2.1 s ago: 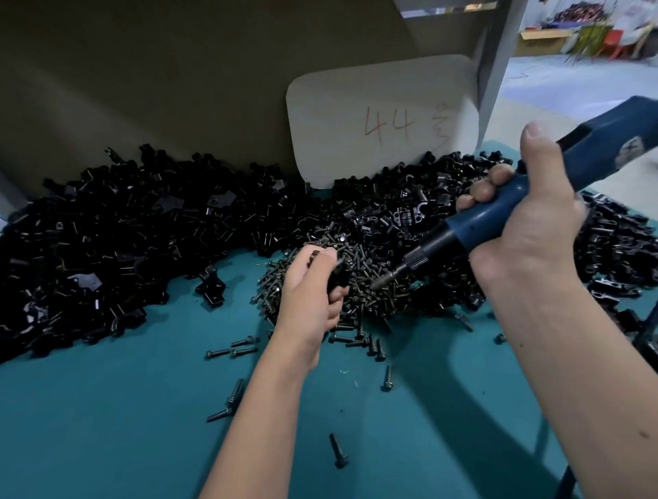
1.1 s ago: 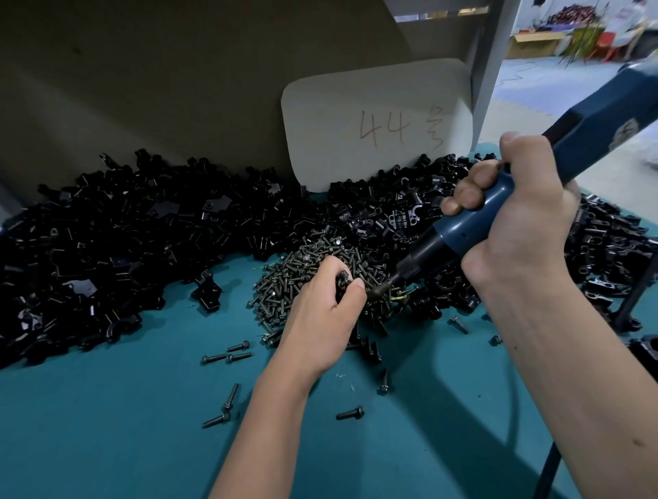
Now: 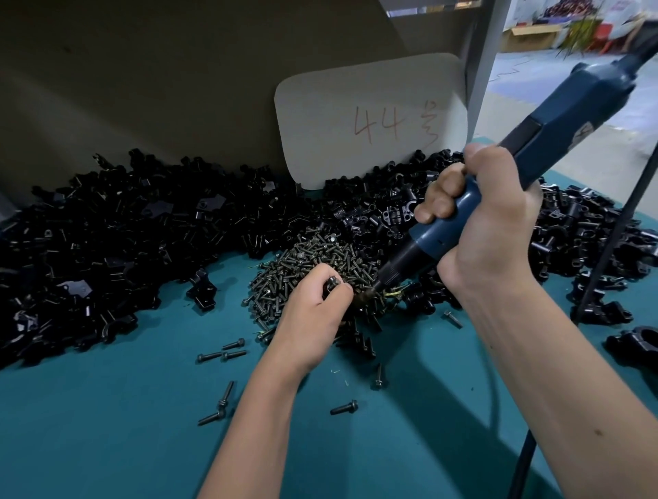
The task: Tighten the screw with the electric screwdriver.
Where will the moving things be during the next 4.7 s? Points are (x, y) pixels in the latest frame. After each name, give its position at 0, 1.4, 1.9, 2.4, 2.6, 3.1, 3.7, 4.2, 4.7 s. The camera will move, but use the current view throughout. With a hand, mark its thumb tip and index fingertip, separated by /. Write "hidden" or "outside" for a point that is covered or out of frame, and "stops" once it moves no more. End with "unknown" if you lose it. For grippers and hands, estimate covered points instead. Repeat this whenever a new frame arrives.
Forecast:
blue electric screwdriver: (483, 190) (501, 206) (513, 201) (502, 208) (502, 208) (500, 211) (483, 220) stops
assembled black plastic clamp: (334, 288) (351, 314) (343, 282) (348, 285) (349, 284) (348, 280) (345, 289) stops
left hand: (346, 286)/(344, 297) (365, 286)/(363, 307) (374, 282)/(351, 300) (372, 281)/(360, 301) (370, 283)/(356, 300) (366, 280)/(351, 297) (360, 287)/(341, 302) (366, 286)/(342, 300) (372, 289)/(345, 299)
right hand: (459, 154)/(473, 175) (493, 157)/(510, 174) (543, 127)/(534, 161) (525, 136)/(521, 169) (517, 148)/(520, 176) (511, 159)/(521, 180) (495, 169)/(502, 188) (493, 171)/(502, 192) (489, 172)/(499, 192)

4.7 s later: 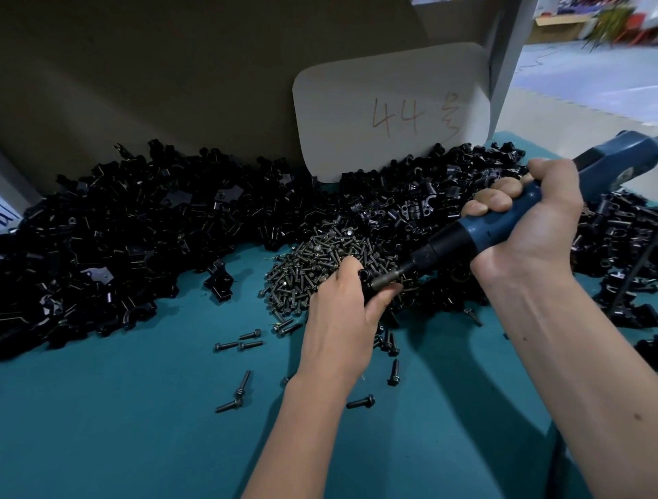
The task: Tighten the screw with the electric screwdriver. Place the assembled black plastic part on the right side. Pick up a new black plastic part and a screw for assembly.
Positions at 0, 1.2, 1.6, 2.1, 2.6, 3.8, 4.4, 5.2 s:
blue electric screwdriver: (509, 216) (510, 214) (506, 211) (546, 190) (387, 272) (362, 290) stops
assembled black plastic clamp: (366, 284) (364, 284) (357, 279) (296, 262) (303, 272) hidden hidden hidden
black plastic clamp base: (219, 282) (219, 282) (219, 282) (219, 282) (219, 282) (219, 282) (219, 282) (250, 275)
curved black plastic clamp cap: hidden hidden hidden hidden hidden hidden (517, 247) (330, 248)
left hand: (391, 284)/(363, 293) (386, 285)/(362, 292) (382, 277)/(355, 283) (315, 242)/(305, 281) (286, 243)/(305, 269) (612, 340)/(637, 313) (472, 260)/(502, 258) (258, 274)/(243, 272)
right hand: (518, 165)/(530, 187) (519, 161)/(529, 181) (519, 152)/(527, 179) (621, 94)/(568, 139) (364, 259)/(389, 224) (656, 330)/(654, 306) (500, 239)/(513, 270) (320, 279)/(312, 234)

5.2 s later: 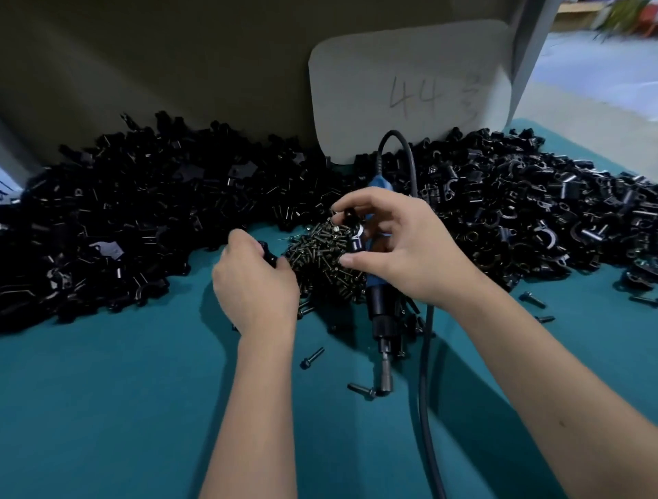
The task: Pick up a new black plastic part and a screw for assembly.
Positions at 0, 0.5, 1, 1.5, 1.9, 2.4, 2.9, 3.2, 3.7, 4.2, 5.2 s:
black plastic clamp base: (266, 255) (343, 238) (349, 235) (357, 226) (380, 226) (391, 227) (392, 232) (373, 237) (368, 239) (376, 236) (381, 230)
curved black plastic clamp cap: (356, 228) (382, 200) (399, 199) (401, 206) (394, 224) (403, 229) (407, 233) (387, 232) (383, 232) (388, 230) (394, 227)
left hand: (275, 254)/(259, 251) (330, 236)/(346, 217) (350, 254)/(348, 219) (364, 229)/(360, 210) (385, 234)/(378, 210) (396, 235)/(390, 215) (397, 237)/(395, 225) (373, 229)/(371, 226) (365, 227)/(367, 224) (372, 225)/(378, 224) (378, 227)/(375, 216)
right hand: (343, 260)/(337, 212) (386, 214)/(370, 175) (397, 226)/(390, 172) (396, 214)/(389, 199) (390, 236)/(388, 225) (401, 244)/(395, 233) (412, 243)/(412, 241) (433, 323)/(437, 301) (437, 274)/(434, 270) (425, 287)/(431, 278) (425, 211)/(426, 223)

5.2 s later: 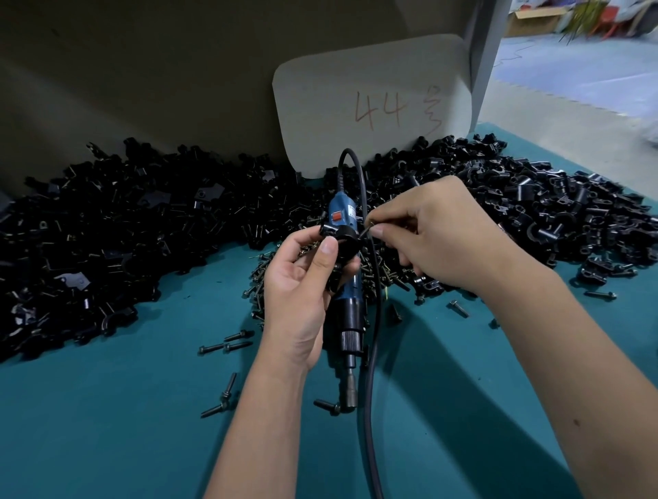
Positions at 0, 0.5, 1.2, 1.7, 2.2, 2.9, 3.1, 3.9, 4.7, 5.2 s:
black plastic clamp base: (336, 245) (324, 250) (330, 246) (334, 250) (331, 259) (334, 264) (333, 268) (340, 259) (342, 243) (337, 244)
metal screw: (364, 231) (350, 232) (359, 235) (366, 238) hidden hidden hidden (360, 237) hidden hidden
left hand: (333, 243)/(332, 231) (353, 260)/(334, 237) (352, 258)/(340, 230) (361, 257)/(342, 219) (317, 232)/(332, 238) (329, 245)/(339, 233) (329, 246)/(345, 237) (327, 234)/(344, 222) (359, 242)/(358, 217) (359, 243)/(356, 222)
right hand: (379, 224)/(382, 234) (362, 227)/(346, 226) (352, 227)/(362, 242) (365, 209)/(385, 248) (338, 233)/(366, 255) (343, 241)/(363, 259) (338, 229)/(381, 264) (367, 225)/(377, 248) (363, 217)/(390, 243) (359, 226)/(368, 237)

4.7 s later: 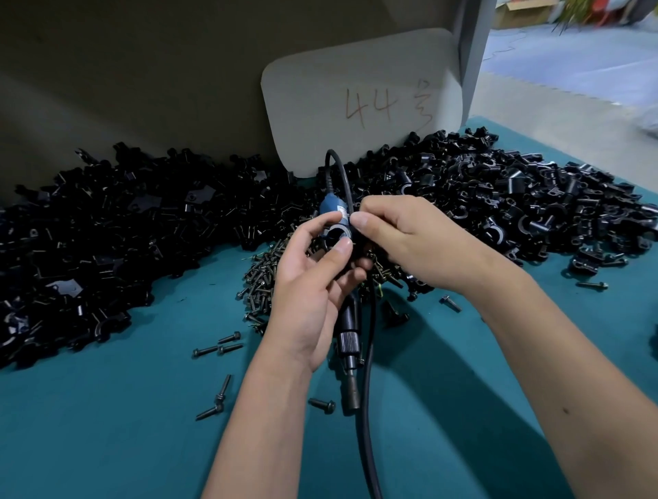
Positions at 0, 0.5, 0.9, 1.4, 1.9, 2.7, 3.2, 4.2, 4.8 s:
black plastic clamp base: (331, 242) (327, 244) (327, 263) (325, 258) (322, 248) (332, 229) (333, 229) (341, 237) (342, 241)
curved black plastic clamp cap: (342, 234) (341, 242) (341, 249) (337, 247) (330, 243) (347, 231) (348, 233) (358, 242) (359, 247)
metal screw: hidden hidden (350, 221) (345, 241) hidden hidden hidden (357, 229) (348, 231)
left hand: (348, 240)/(347, 215) (348, 242)/(345, 220) (336, 240)/(350, 226) (316, 228)/(337, 228) (307, 224)/(317, 221) (344, 244)/(329, 220) (345, 242)/(332, 221) (352, 245)/(340, 228) (355, 249)/(347, 232)
right hand: (351, 215)/(379, 241) (347, 224)/(357, 235) (360, 212)/(347, 216) (350, 228)/(341, 234) (319, 254)/(337, 255) (354, 241)/(338, 220) (352, 241)/(337, 220) (357, 212)/(362, 220) (347, 217)/(356, 223)

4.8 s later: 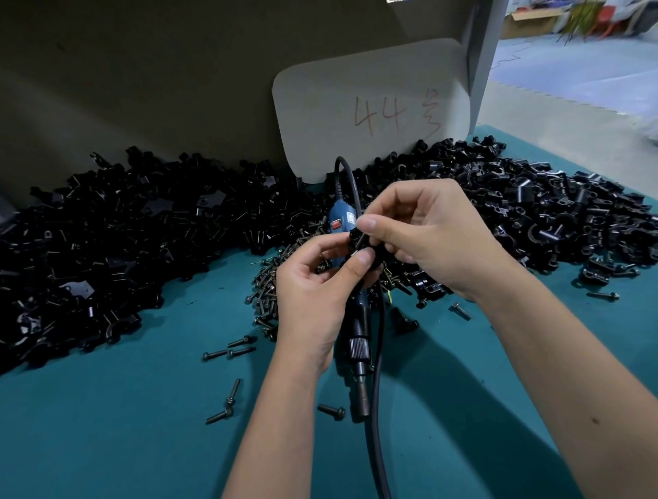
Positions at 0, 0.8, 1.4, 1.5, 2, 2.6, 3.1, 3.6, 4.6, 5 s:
black plastic clamp base: (354, 247) (347, 238) (348, 239) (348, 240) (352, 245) (346, 242) (348, 240) (353, 247) (344, 234) (346, 236)
curved black plastic clamp cap: (371, 253) (366, 252) (366, 255) (366, 255) (368, 259) (363, 256) (367, 258) (371, 262) (356, 252) (362, 247)
metal screw: (361, 238) (357, 228) (358, 232) (358, 233) hidden hidden hidden hidden (352, 224) (355, 230)
left hand: (367, 255)/(359, 239) (356, 246)/(352, 234) (356, 248)/(351, 234) (355, 249)/(352, 235) (363, 250)/(352, 237) (354, 250)/(347, 236) (356, 250)/(352, 237) (361, 254)/(358, 241) (346, 244)/(344, 232) (352, 246)/(344, 231)
right hand: (360, 223)/(369, 230) (365, 230)/(358, 220) (366, 236)/(355, 223) (365, 237)/(354, 223) (348, 216)/(365, 252) (351, 224)/(372, 247) (358, 228)/(372, 244) (353, 220)/(378, 250) (362, 246)/(360, 222) (368, 260)/(360, 212)

